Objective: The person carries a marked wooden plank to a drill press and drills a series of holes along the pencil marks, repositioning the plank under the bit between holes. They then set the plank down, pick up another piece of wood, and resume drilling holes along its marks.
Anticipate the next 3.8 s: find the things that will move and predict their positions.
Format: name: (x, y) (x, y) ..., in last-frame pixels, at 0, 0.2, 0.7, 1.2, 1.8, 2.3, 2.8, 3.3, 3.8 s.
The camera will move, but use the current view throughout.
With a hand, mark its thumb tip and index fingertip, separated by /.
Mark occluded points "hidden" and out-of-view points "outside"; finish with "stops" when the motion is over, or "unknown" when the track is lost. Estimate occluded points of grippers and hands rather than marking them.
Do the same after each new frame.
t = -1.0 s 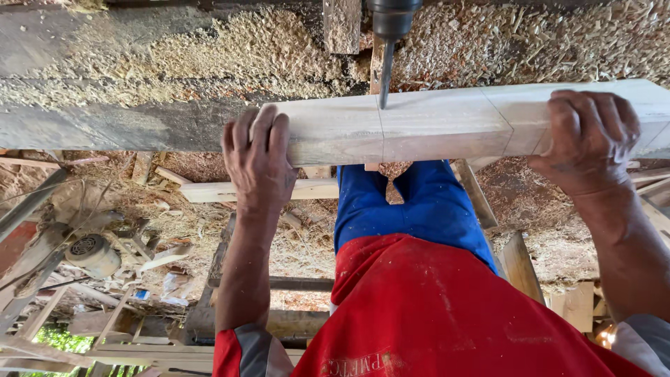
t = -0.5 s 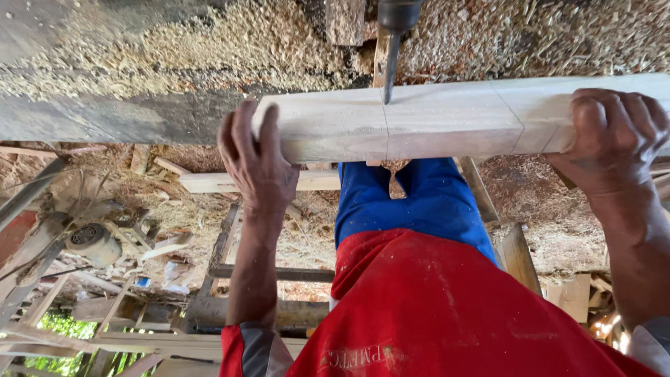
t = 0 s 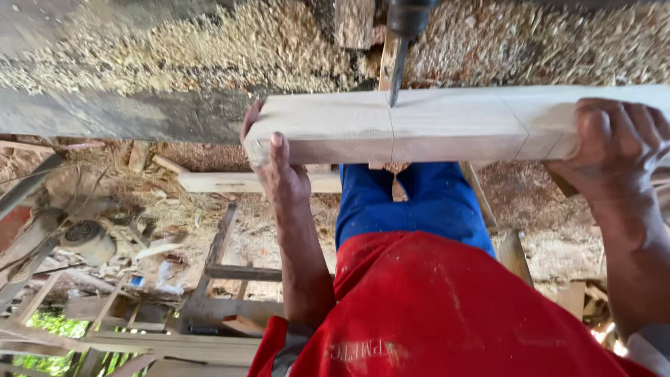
pale wooden plank with pencil marks: (469, 125) (466, 123) (469, 123) (473, 119) (476, 111) (473, 103) (412, 140) (350, 119) (345, 117)
left hand: (277, 142)/(251, 110) (278, 141)/(253, 104) (280, 140)/(254, 107) (278, 137)/(255, 102) (276, 133)/(256, 103) (274, 120)/(254, 95) (224, 143)/(207, 125) (169, 109)/(137, 107) (155, 102)/(150, 100)
right hand: (534, 135)/(585, 125) (531, 135)/(586, 121) (540, 134)/(588, 125) (560, 129)/(593, 120) (559, 124)/(597, 112) (557, 115)/(599, 101) (540, 149)/(562, 128) (507, 127)/(526, 127) (500, 130)/(523, 127)

